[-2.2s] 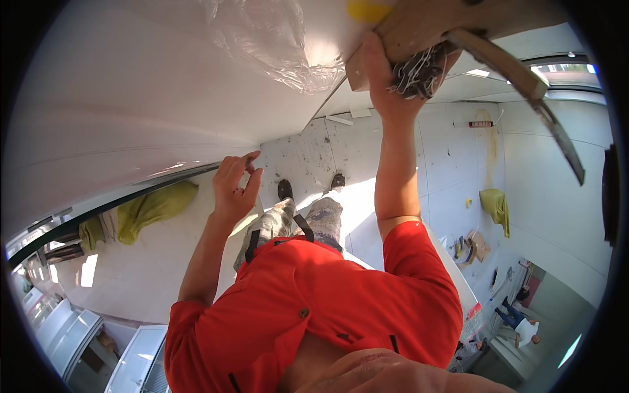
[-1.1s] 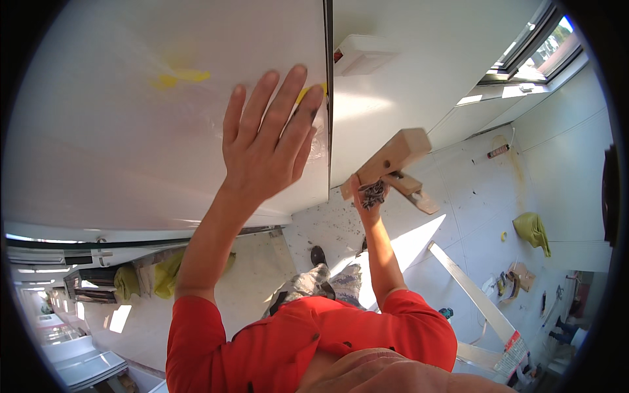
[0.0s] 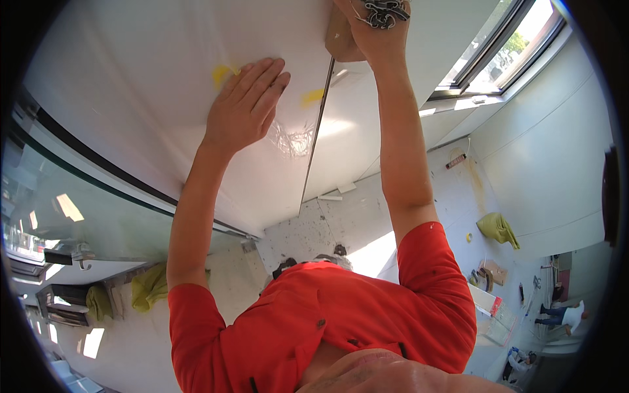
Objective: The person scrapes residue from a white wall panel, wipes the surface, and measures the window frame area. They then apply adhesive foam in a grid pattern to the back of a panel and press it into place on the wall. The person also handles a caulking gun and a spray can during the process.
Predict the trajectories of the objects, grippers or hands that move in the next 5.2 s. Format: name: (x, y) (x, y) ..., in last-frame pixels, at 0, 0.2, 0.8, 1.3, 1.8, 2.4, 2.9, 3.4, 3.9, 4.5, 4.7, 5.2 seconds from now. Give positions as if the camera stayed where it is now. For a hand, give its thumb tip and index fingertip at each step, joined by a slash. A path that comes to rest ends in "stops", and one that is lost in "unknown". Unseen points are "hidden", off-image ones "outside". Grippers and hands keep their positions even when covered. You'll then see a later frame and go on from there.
wooden hand plane: (346, 29) (330, 64) (347, 74) (347, 107) (327, 138) (375, 201) (404, 192) (411, 191) (429, 190) (439, 183) (451, 169) (466, 171)
left hand: (272, 94)/(284, 75) (266, 94)/(282, 76) (271, 95)/(275, 78) (258, 105)/(260, 84) (246, 95)/(254, 71) (313, 92)/(327, 50) (299, 113)/(319, 80) (306, 125)/(302, 95) (301, 123)/(268, 127) (307, 104)/(271, 110) (320, 125)/(270, 139) (290, 43)/(240, 34)
right hand: outside (325, 26)/(352, 14) (317, 92)/(351, 73) (304, 136)/(324, 120) (297, 171)/(306, 156) (361, 215)/(374, 204) (391, 205)/(403, 192) (404, 198)/(406, 196) (423, 197)/(422, 194) (435, 190)/(433, 187) (449, 176)/(441, 168) (464, 177)/(458, 163)

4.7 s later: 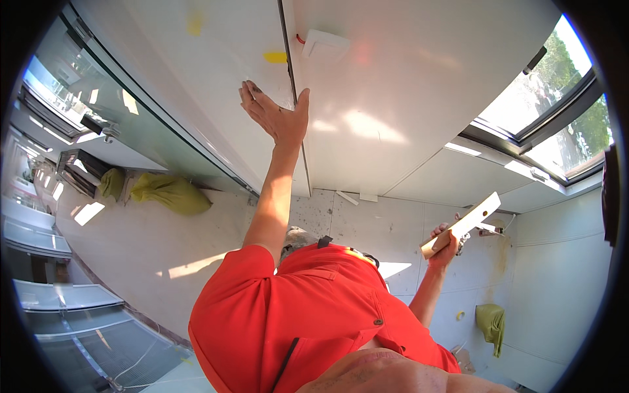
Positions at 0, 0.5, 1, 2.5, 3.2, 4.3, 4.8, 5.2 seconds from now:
wooden hand plane: (462, 225) (477, 238) (525, 242) (538, 291) (505, 342) (470, 348) (485, 342) (475, 336)
green woven sack: (490, 323) (490, 323) (490, 323) (490, 323) (490, 323) (495, 323) (498, 327) (502, 331)
left hand: (307, 92)/(249, 84) (286, 11)/(231, 1) (454, 150)/(459, 120) (546, 290)/(543, 286) (518, 297)/(514, 292) (493, 316)/(494, 304) (499, 317)/(499, 308) (501, 317)/(501, 310)
right hand: (453, 231)/(452, 218) (470, 242)/(474, 225) (521, 263)/(522, 222) (523, 315)/(516, 314) (505, 345)/(505, 339) (473, 349)/(470, 349) (485, 344)/(484, 339) (479, 334)/(473, 333)

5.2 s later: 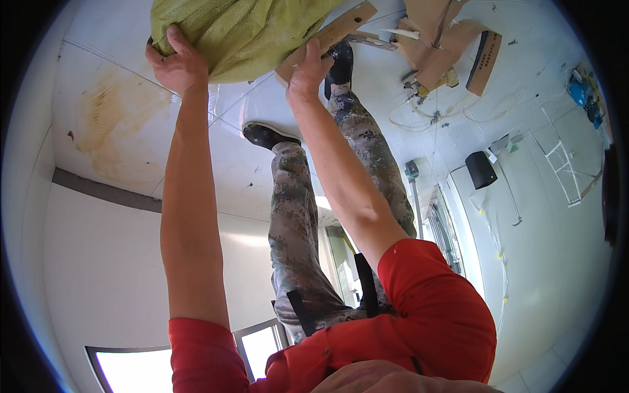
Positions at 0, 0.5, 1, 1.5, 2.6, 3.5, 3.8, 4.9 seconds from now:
wooden hand plane: (326, 39) (398, 12) (398, 9) outside hidden hidden hidden hidden
green woven sack: (241, 34) (260, 17) (354, 273) stops
left hand: (175, 23)/(155, 39) (179, 26)/(156, 42) (220, 155)/(216, 143) (287, 248)/(293, 241) (282, 302)/(281, 276) (340, 308)/(329, 296) (332, 310)/(327, 298) (326, 345)/(332, 344)
right hand: (317, 40)/(317, 45) (408, 2)/(402, 4) (425, 126)/(373, 56) (227, 55)/(229, 12) outside/(267, 380) (340, 322)/(338, 316) (313, 288)/(307, 282) (279, 276)/(276, 271)

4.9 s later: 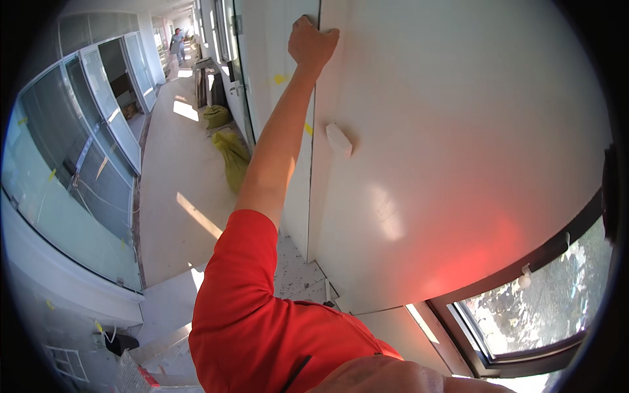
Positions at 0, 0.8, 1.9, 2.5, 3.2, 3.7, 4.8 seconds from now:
aluminium stepladder with red corners: (157, 364) (157, 364) (157, 364) (167, 386) (191, 344) (218, 345) (218, 345)
left hand: (335, 32)/(310, 25) (283, 354)/(270, 348) outside (211, 388)/(215, 385) (208, 368)/(213, 367) outside outside
right hand: (373, 328)/(373, 331) (378, 357)/(373, 360) (202, 326)/(211, 321) (153, 339)/(156, 348) (216, 289)/(227, 297) (257, 338)/(265, 355) outside

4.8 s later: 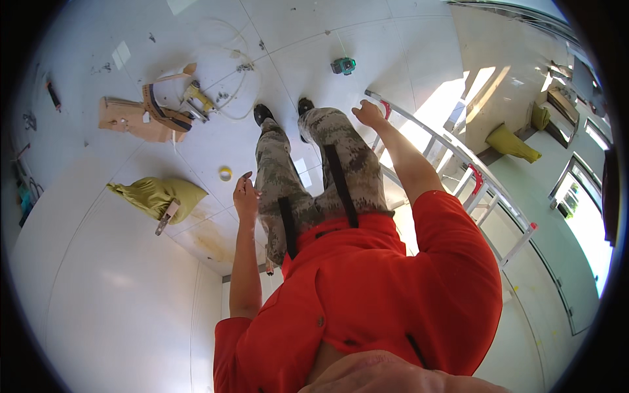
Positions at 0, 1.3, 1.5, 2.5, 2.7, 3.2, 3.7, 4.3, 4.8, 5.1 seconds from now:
thin white wall panel: hidden outside outside (87, 31) (71, 43) (90, 22) (85, 57) (170, 228) (271, 293) (303, 281)
left hand: (250, 182)/(254, 175) (332, 74)/(325, 57) (276, 113)/(268, 101) unknown
right hand: (351, 108)/(360, 104) (341, 60)/(336, 66) (337, 74)/(339, 78) outside outside unknown

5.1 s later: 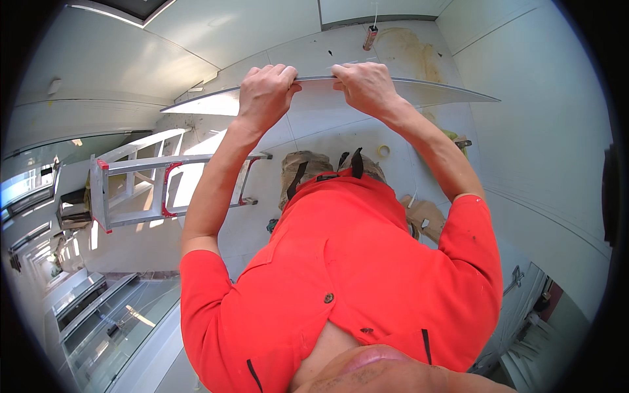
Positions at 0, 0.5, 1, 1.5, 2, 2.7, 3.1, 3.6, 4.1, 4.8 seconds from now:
thin white wall panel: (324, 98) (316, 61) (273, 78) (278, 74) (269, 75) (272, 66) (266, 47) outside (379, 1) (392, 30)
left hand: (298, 86)/(288, 81) (246, 40)/(239, 39) (215, 48)/(215, 45) (205, 48)/(206, 47) (208, 47)/(208, 44) (180, 71)/(169, 75) (187, 57)/(183, 56) outside outside (322, 34)/(311, 41)
right hand: (341, 81)/(344, 81) (263, 36)/(264, 35) (237, 32)/(241, 32) (363, 20)/(373, 9) (357, 16)/(363, 10) (239, 40)/(237, 34) (253, 15)/(254, 12) outside outside (492, 7)/(493, 6)

